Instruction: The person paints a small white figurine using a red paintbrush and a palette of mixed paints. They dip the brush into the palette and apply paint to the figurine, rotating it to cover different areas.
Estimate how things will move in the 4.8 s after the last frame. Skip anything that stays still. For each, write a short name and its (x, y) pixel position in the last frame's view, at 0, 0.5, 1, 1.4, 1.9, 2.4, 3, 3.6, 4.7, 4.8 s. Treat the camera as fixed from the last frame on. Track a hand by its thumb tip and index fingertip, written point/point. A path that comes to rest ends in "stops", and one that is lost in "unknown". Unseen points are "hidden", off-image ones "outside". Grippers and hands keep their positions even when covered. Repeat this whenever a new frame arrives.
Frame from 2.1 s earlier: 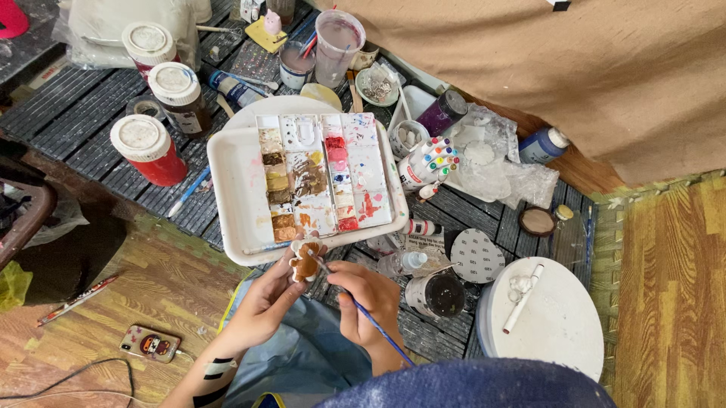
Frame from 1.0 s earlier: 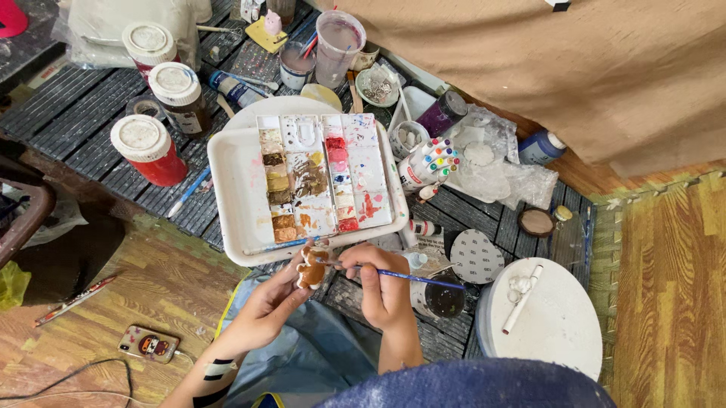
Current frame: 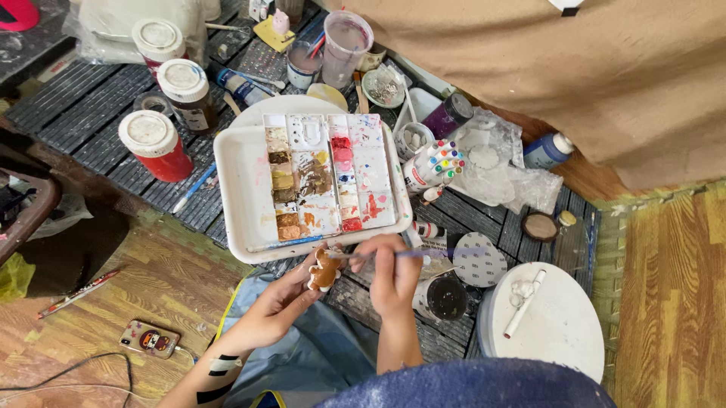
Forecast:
small brown and white figurine: (324, 271) (329, 275) (331, 281) (329, 281) (332, 275) (330, 273) (322, 267) (321, 279) (205, 240) (208, 242)
blue-handled paintbrush: (406, 254) (400, 228) (411, 235) (403, 243) (427, 263) (398, 290) (404, 285) (409, 288) (331, 212) (332, 209)
left hand: (316, 294)/(323, 248) (315, 300)/(328, 258) (318, 303)/(333, 261) (316, 303)/(333, 262) (320, 299)/(333, 260) (318, 297)/(331, 257) (309, 291)/(317, 252) (317, 307)/(319, 255) (177, 259)/(218, 221) (176, 262)/(222, 222)
right hand: (382, 245)/(365, 251) (394, 226)/(374, 237) (395, 233)/(375, 244) (394, 240)/(376, 251) (404, 254)/(390, 261) (363, 275)/(362, 272) (380, 275)/(368, 273) (397, 283)/(382, 284) (310, 209)/(312, 212) (308, 206)/(310, 210)

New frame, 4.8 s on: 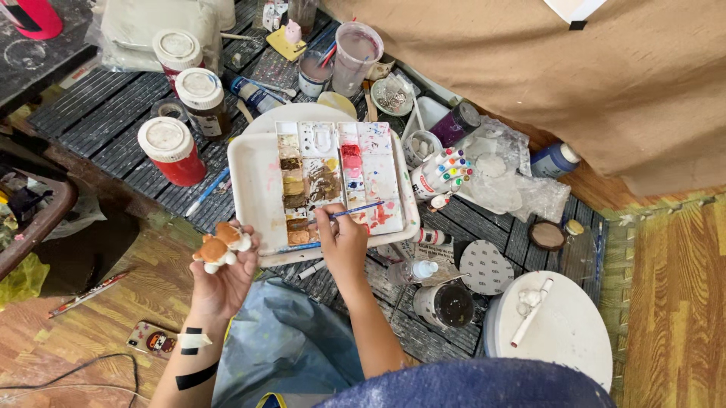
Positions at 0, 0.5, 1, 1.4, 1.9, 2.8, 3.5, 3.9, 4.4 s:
small brown and white figurine: (221, 245) (247, 247) (256, 247) (257, 249) (258, 248) (291, 264) (312, 276) stops
blue-handled paintbrush: (343, 214) (357, 212) (346, 206) (351, 206) (349, 235) (396, 275) (398, 301) stops
left hand: (191, 264)/(235, 225) (219, 256)/(261, 228) (227, 257)/(271, 230) (228, 258)/(270, 230) (227, 257)/(270, 230) (264, 267)/(302, 244) (287, 290)/(323, 258) stops
right hand: (320, 211)/(321, 215) (337, 207)/(334, 211) (325, 204)/(323, 209) (334, 201)/(327, 206) (328, 229)/(329, 225) (384, 266)/(379, 267) (380, 290)/(378, 283) (376, 288)/(374, 283) (369, 291)/(369, 287)

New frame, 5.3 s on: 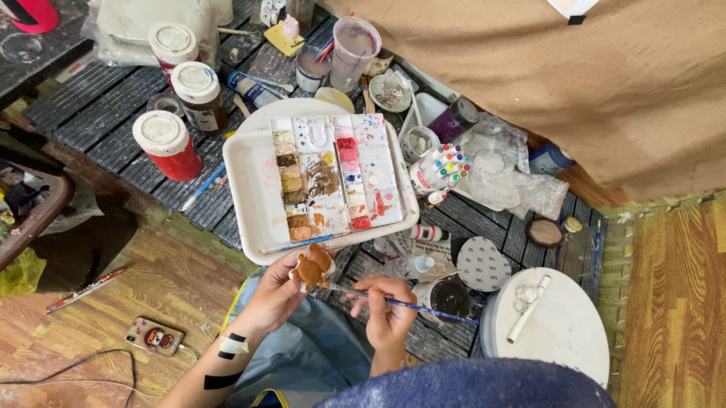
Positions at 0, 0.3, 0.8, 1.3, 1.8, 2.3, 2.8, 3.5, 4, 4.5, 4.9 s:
small brown and white figurine: (312, 267) (312, 267) (306, 261) (305, 260) (304, 256) (303, 252) (303, 254) (307, 254) (302, 252) (302, 253) (297, 255)
blue-handled paintbrush: (397, 303) (399, 303) (386, 315) (372, 318) (366, 317) (370, 315) (361, 317) (344, 322) (352, 324) (353, 321) (359, 321)
left hand: (293, 283)/(321, 250) (292, 283)/(318, 250) (282, 276)/(312, 245) (282, 275)/(310, 242) (283, 267)/(310, 241) (287, 262)/(309, 237) (288, 266)/(305, 239) (286, 259)/(314, 243) (291, 267)/(303, 239) (291, 276)/(301, 238) (277, 271)/(300, 240)
right hand: (374, 291)/(371, 285) (372, 291)/(371, 283) (356, 295)/(357, 290) (352, 301)/(355, 296) (350, 305)/(353, 298) (351, 305)/(353, 299) (341, 301)/(341, 294) (332, 310)/(335, 300) (341, 311)/(339, 304) stops

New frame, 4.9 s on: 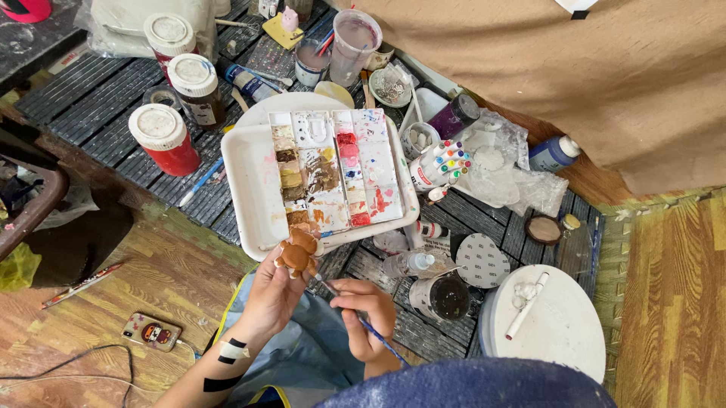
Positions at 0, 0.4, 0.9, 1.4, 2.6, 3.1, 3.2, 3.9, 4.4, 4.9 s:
small brown and white figurine: (297, 253) (299, 252) (300, 255) (300, 256) (305, 260) (309, 260) (308, 262) stops
blue-handled paintbrush: (360, 318) (363, 318) (354, 322) (345, 323) (378, 313) (394, 310) (392, 314) (370, 313) (371, 324) (391, 310)
left hand: (277, 269)/(301, 237) (272, 263)/(311, 238) (288, 274)/(301, 236) (289, 275)/(301, 237) (279, 271)/(316, 243) (283, 270)/(318, 244) (284, 271)/(317, 244) (277, 272)/(316, 250) (274, 272)/(312, 249) (273, 271)/(310, 248)
right hand: (345, 306)/(341, 299) (348, 306)/(346, 296) (352, 312)/(351, 301) (342, 310)/(341, 301) (358, 295)/(354, 289) (369, 291)/(362, 285) (371, 295)/(363, 290) (360, 305)/(358, 296) (359, 310)/(356, 303) (368, 294)/(359, 290)

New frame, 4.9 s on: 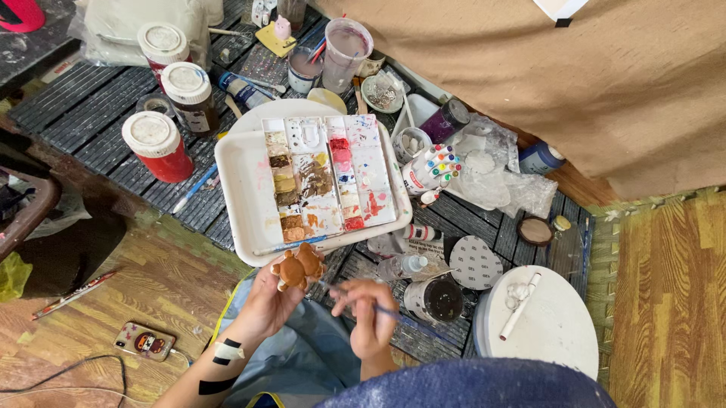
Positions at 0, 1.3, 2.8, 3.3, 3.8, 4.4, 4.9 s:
small brown and white figurine: (298, 267) (301, 273) (301, 270) (293, 267) (292, 268) (197, 242) (208, 241)
blue-handled paintbrush: (386, 312) (394, 305) (380, 316) (372, 317) (365, 318) (376, 241) (356, 224)
left hand: (268, 275)/(305, 251) (272, 268)/(313, 253) (278, 286)/(303, 253) (260, 270)/(301, 247) (261, 272)/(300, 247) (161, 251)/(212, 224) (171, 251)/(221, 223)
right hand: (363, 296)/(354, 292) (378, 294)/(367, 293) (366, 303)/(360, 296) (361, 309)/(358, 297) (357, 308)/(353, 302) (345, 234)/(345, 234) (332, 215)/(329, 219)

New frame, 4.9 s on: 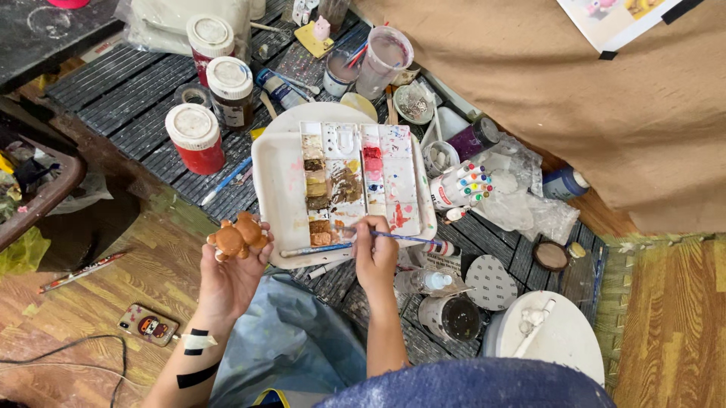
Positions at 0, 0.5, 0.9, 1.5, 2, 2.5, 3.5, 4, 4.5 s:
small brown and white figurine: (237, 237) (254, 241) (300, 265) (332, 288) (336, 287) (337, 290) (345, 295) stops
blue-handled paintbrush: (383, 235) (379, 237) (406, 287) (403, 326) (415, 326) (420, 322) (429, 323) (437, 315) (438, 294)
left hand: (202, 244)/(250, 220) (221, 245)/(264, 222) (283, 281)/(301, 244) (327, 315)/(332, 263) (337, 315)/(336, 269) (337, 319)/(336, 271) (343, 324)/(344, 274) (341, 323)/(344, 279) (340, 319)/(346, 284)
right hand: (360, 223)/(356, 226) (351, 225)/(353, 226) (385, 276)/(385, 273) (371, 303)/(374, 299) (380, 304)/(377, 300) (388, 306)/(381, 304) (397, 310)/(387, 304) (403, 305)/(392, 299) (409, 290)/(397, 286)

